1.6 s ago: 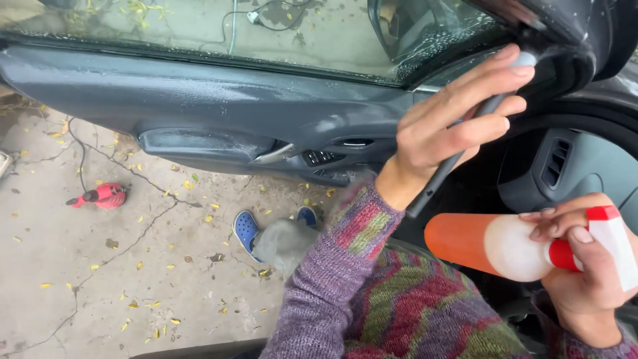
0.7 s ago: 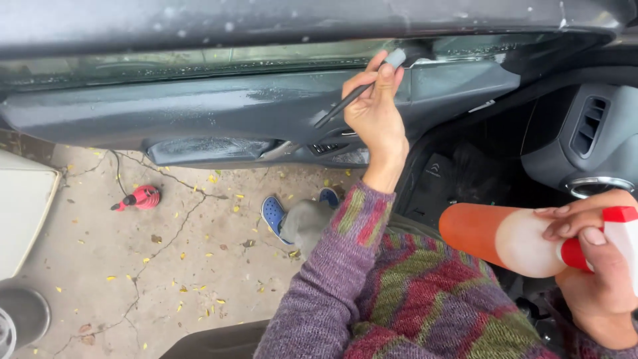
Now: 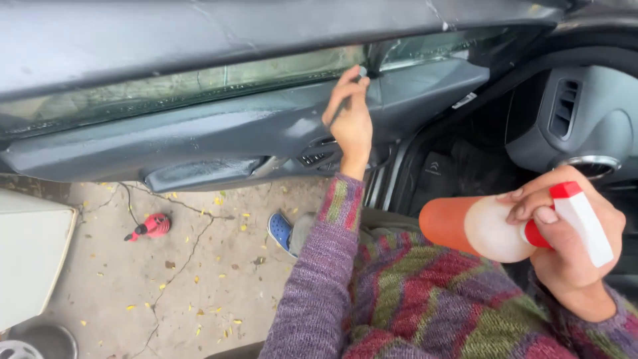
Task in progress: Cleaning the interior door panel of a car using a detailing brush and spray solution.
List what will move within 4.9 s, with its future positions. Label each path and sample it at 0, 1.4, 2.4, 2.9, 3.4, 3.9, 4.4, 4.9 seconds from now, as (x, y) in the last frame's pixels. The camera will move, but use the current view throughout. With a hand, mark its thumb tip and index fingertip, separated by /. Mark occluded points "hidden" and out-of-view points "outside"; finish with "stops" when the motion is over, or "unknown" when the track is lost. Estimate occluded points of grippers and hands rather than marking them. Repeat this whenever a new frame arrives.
black detailing brush: (349, 92) (332, 137) (360, 93) (408, 90) (348, 210) (342, 219) (336, 153) (330, 92)
spray bottle of orange cleaner: (503, 229) (415, 115) (489, 136) (473, 141) (457, 111) (457, 102) (412, 112) (444, 138)
left hand: (359, 75)/(355, 81) (350, 122)/(354, 133) (357, 87)/(373, 81) (419, 86)/(417, 87) (352, 204)/(354, 213) (352, 209)/(351, 222) (348, 159)/(352, 166) (362, 76)/(347, 98)
right hand: (552, 207)/(528, 205) (391, 81)/(401, 87) (487, 126)/(482, 126) (472, 117)/(467, 121) (472, 74)/(462, 82) (476, 68)/(466, 70) (417, 80)/(408, 80) (449, 122)/(438, 118)

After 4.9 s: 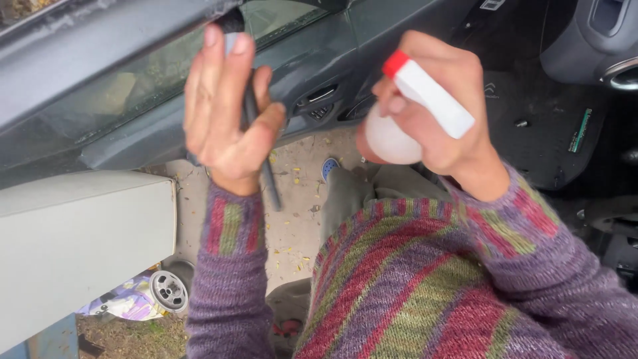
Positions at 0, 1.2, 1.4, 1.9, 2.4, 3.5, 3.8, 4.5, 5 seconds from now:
black detailing brush: (249, 100) (270, 102) (310, 77) (385, 28) (385, 30) (342, 28) (394, 33) (323, 61) (298, 94)
spray bottle of orange cleaner: (397, 132) (458, 112) (441, 105) (451, 105) (451, 110) (450, 106) (468, 115) (463, 112) (469, 104)
left hand: (286, 69)/(273, 101) (305, 66)/(308, 78) (384, 25)/(382, 18) (392, 10)/(400, 1) (376, 17)/(385, 7) (364, 16)/(349, 22) (399, 4)/outside (322, 38)/(318, 50) (329, 35)/(326, 55)
right hand: (398, 112)/(392, 104) (473, 96)/(464, 95) (458, 91)/(450, 88) (462, 99)/(452, 91) (463, 107)/(453, 103) (460, 103)/(449, 95) (489, 104)/(474, 94) (476, 106)/(464, 97) (485, 95)/(472, 89)

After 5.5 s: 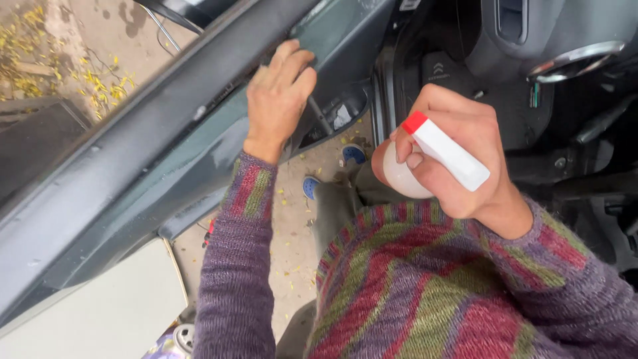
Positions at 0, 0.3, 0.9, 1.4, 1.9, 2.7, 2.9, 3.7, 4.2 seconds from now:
black detailing brush: (307, 95) (309, 96) (323, 84) (293, 175) (245, 315) (207, 343) (202, 334) (204, 331) outside
spray bottle of orange cleaner: (409, 168) (407, 168) (407, 164) (352, 197) (263, 223) (178, 277) (223, 265) (192, 301) outside
left hand: (293, 74)/(298, 77) (301, 70)/(299, 75) (325, 49)/(323, 57) (290, 163)/(295, 156) (254, 305)/(248, 292) (222, 346)/(218, 337) (218, 337)/(215, 338) (212, 340)/(192, 331) outside
right hand: (421, 159)/(409, 149) (419, 161)/(406, 150) (419, 161)/(407, 152) (345, 171)/(346, 165) (246, 199)/(255, 196) (153, 252)/(169, 249) (202, 237)/(212, 233) (150, 273)/(163, 261) outside/(13, 332)

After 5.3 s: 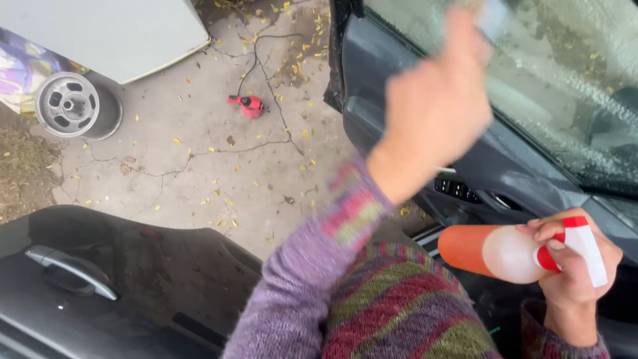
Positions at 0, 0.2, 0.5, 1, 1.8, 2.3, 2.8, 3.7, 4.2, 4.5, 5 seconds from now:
black detailing brush: (485, 25) (486, 35) (488, 53) hidden hidden (433, 69) (459, 112) (471, 101) (554, 151) (380, 4) (281, 30)
spray bottle of orange cleaner: (513, 253) (510, 251) (516, 250) (514, 258) (507, 245) (491, 242) (505, 249) (553, 263) (577, 270) (614, 274) (613, 268)
left hand: (477, 70)/(475, 48) (448, 35)/(438, 17) (462, 60)/(458, 28) outside (373, 19)/(375, 18) (422, 77)/(420, 64) (434, 109)/(429, 82) (471, 117)/(465, 98) (549, 161)/(546, 136) (411, 14)/(398, 2) (462, 10)/(454, 5)
right hand: (559, 260)/(539, 245) (555, 258)/(535, 244) (560, 255)/(539, 241) (559, 255)/(537, 241) (563, 254)/(542, 248) (539, 248)/(522, 236) (551, 249)/(531, 234) (608, 279)/(585, 257) (637, 287)/(615, 263) outside outside

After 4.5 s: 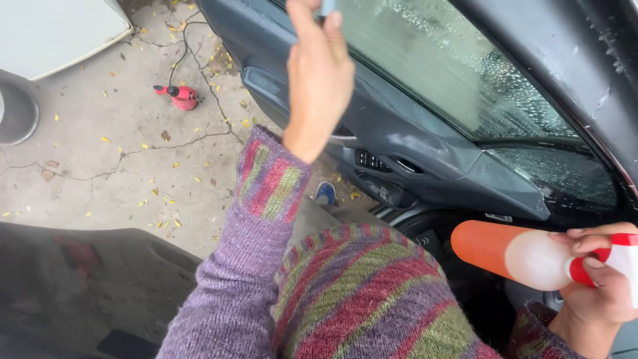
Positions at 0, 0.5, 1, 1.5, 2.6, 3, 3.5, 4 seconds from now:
black detailing brush: (327, 10) (239, 32) (157, 52) (86, 70) (146, 143) (116, 128) stops
spray bottle of orange cleaner: (538, 259) (537, 254) (513, 258) (289, 172) (139, 129) (118, 112) stops
red handheld steam cleaner: (182, 97) (182, 97) (182, 97) (182, 97) (182, 97) (177, 104) (169, 98) (101, 19)
left hand: (356, 22)/(344, 9) (400, 22)/(393, 16) unknown
right hand: (593, 274)/(577, 261) (597, 268)/(578, 257) (562, 261)/(547, 256) (279, 158)/(274, 159) (123, 125)/(126, 123) (176, 110)/(177, 93) (178, 102)/(174, 97) (87, 30)/(116, 25)

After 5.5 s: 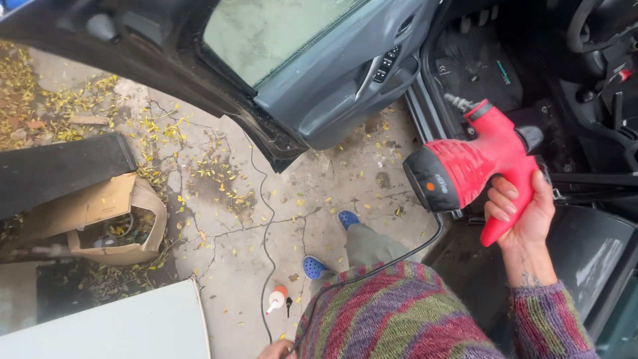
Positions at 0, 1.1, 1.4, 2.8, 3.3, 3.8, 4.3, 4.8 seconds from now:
red handheld steam cleaner: (480, 162) (629, 55) (614, 60) (461, 181) (474, 144) (483, 128) (468, 132) (363, 199)
right hand: (541, 170)/(511, 170) (618, 100)/(582, 109) (608, 100)/(573, 109) (463, 216)/(422, 182) (461, 183)/(444, 145) (480, 151)/(473, 122) (476, 149)/(468, 129) (390, 210)/(378, 164)

